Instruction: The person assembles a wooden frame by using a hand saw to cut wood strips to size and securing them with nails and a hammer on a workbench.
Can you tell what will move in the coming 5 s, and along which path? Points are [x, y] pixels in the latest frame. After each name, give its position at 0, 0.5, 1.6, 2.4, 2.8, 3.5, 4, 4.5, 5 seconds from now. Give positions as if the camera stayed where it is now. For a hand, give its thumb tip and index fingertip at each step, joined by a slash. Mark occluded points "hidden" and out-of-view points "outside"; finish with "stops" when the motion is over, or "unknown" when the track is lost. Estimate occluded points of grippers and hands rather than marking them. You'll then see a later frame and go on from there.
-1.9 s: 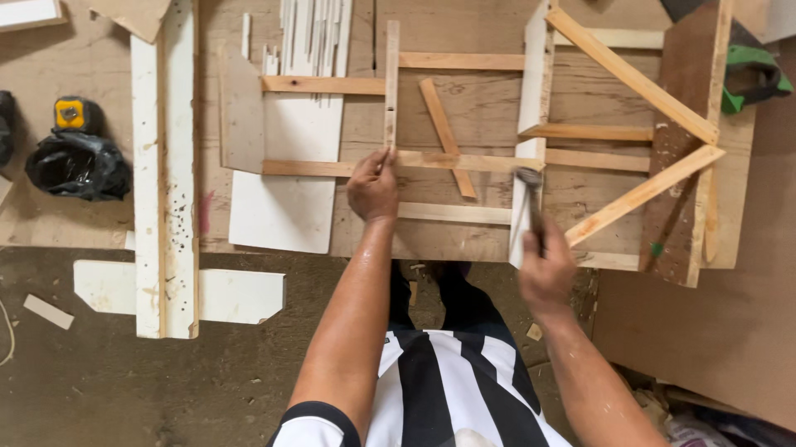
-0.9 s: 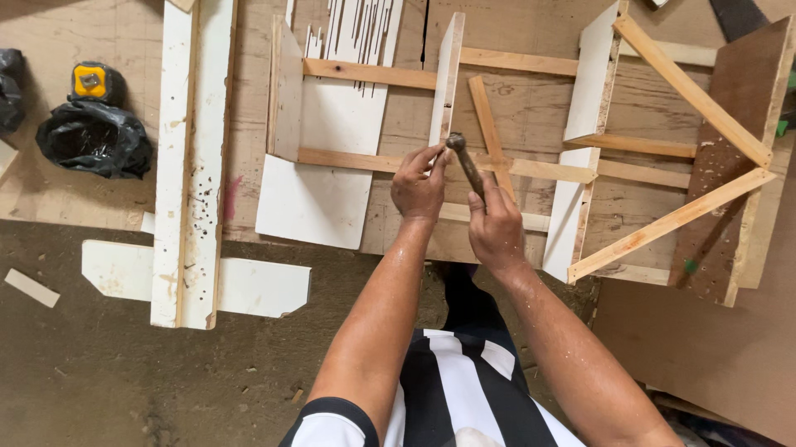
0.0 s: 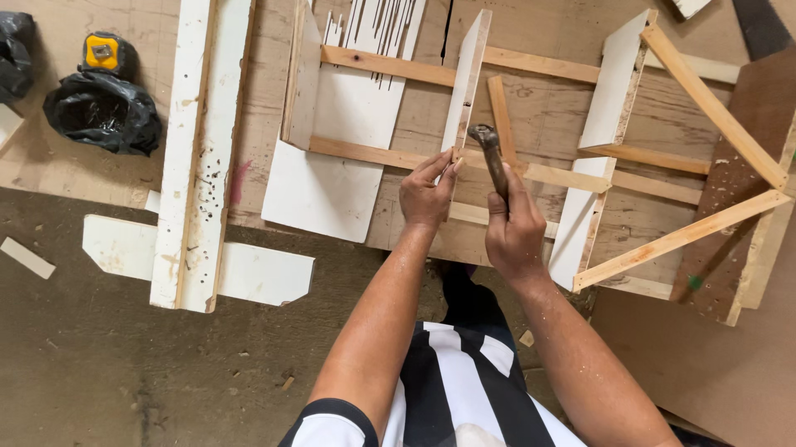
hammer with a wooden handle: [495, 165] [481, 171] [486, 173] [480, 172] [483, 175] [481, 175] [490, 167] [631, 201] [614, 218]
left hand: [460, 165]/[452, 152] [462, 170]/[451, 149] [460, 173]/[452, 152] [463, 172]/[454, 152] [463, 174]/[455, 152] [463, 171]/[456, 150] [463, 171]/[454, 150] [522, 168]/[513, 141] [633, 191]/[632, 169]
right hand: [490, 195]/[500, 169] [487, 190]/[494, 167] [486, 196]/[500, 168] [485, 195]/[495, 168] [489, 194]/[499, 168] [487, 196]/[497, 169] [488, 192]/[499, 163] [621, 222]/[626, 214] [609, 234]/[622, 219]

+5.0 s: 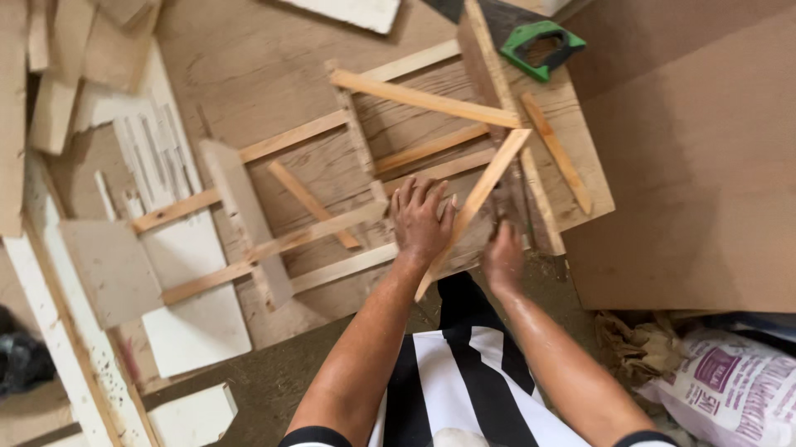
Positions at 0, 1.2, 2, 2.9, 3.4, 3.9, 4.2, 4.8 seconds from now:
hammer with a wooden handle: [496, 221] [470, 206] stops
short pine wood strip: [556, 151] [429, 146] [296, 175] [294, 166] [285, 180] [298, 178] [296, 168] [398, 128]
left hand: [452, 202]/[443, 184] [331, 176]/[341, 171] [231, 192]/[229, 189] [218, 181]/[221, 177] [211, 200]/[214, 195] [221, 198]/[232, 198] [246, 183]/[231, 173] [472, 103]/[470, 73]
right hand: [496, 238]/[502, 219] [463, 164]/[468, 150] [321, 177]/[323, 151] [348, 171]/[366, 141] [353, 168]/[356, 156] [364, 167]/[369, 156] [370, 155]/[374, 146] [512, 49]/[511, 40]

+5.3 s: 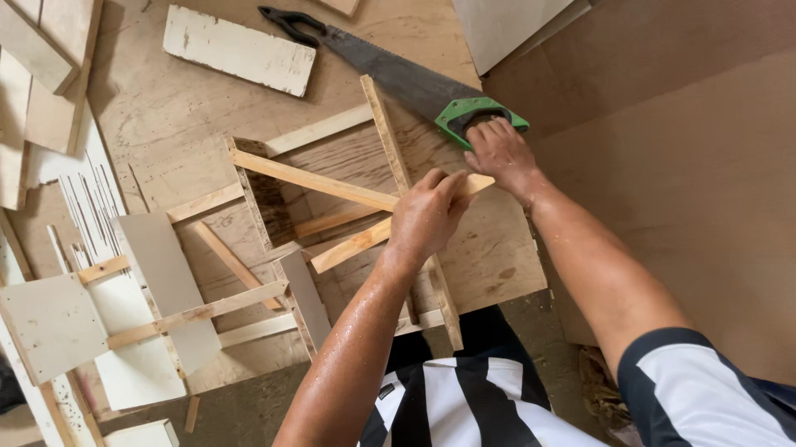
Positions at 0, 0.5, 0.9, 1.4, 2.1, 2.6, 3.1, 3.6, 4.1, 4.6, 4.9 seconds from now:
short pine wood strip: [400, 225] [483, 206] [483, 195] [477, 190] [480, 184] [469, 192] stops
hand saw with a green handle: [418, 87] [620, 169] [642, 180] [586, 187] [584, 180] [567, 170] [556, 177] [548, 179] [551, 162] [546, 137] [550, 130]
left hand: [470, 201]/[464, 174] [554, 203]/[553, 178] [540, 201]/[544, 183] [530, 203]/[530, 184] [536, 163]/[519, 139] [516, 152]/[489, 127] [504, 141]/[481, 120] [501, 142]/[482, 118] [499, 147]/[481, 119] [500, 145]/[485, 117] [502, 144]/[488, 116]
right hand: [467, 156]/[474, 139] [604, 230]/[609, 231] [619, 254]/[627, 252] [588, 262]/[596, 260] [592, 260]/[599, 258] [576, 253]/[583, 253] [564, 251]/[572, 250] [555, 249]/[564, 249] [557, 231]/[566, 232] [550, 216]/[556, 215] [552, 214]/[557, 216]

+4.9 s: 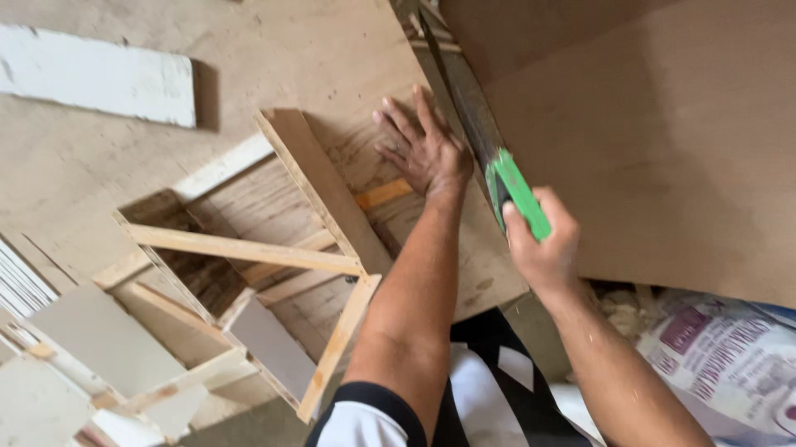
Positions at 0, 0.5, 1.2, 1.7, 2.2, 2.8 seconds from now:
short pine wood strip: [409, 186] [410, 185] [408, 182] [399, 171] [389, 211] [396, 206]
hand saw with a green handle: [479, 127] [472, 124] [484, 156] [542, 109] [347, 71] [331, 61]
left hand: [441, 119]/[413, 87] [441, 122]/[416, 89] [438, 125]/[411, 88] [451, 110]/[421, 84] [459, 201]/[444, 172] [455, 209]/[449, 195]
right hand: [509, 223]/[516, 221] [501, 215]/[508, 208] [492, 211]/[503, 209] [548, 211]/[555, 202] [401, 175]/[399, 146] [437, 148]/[437, 114]

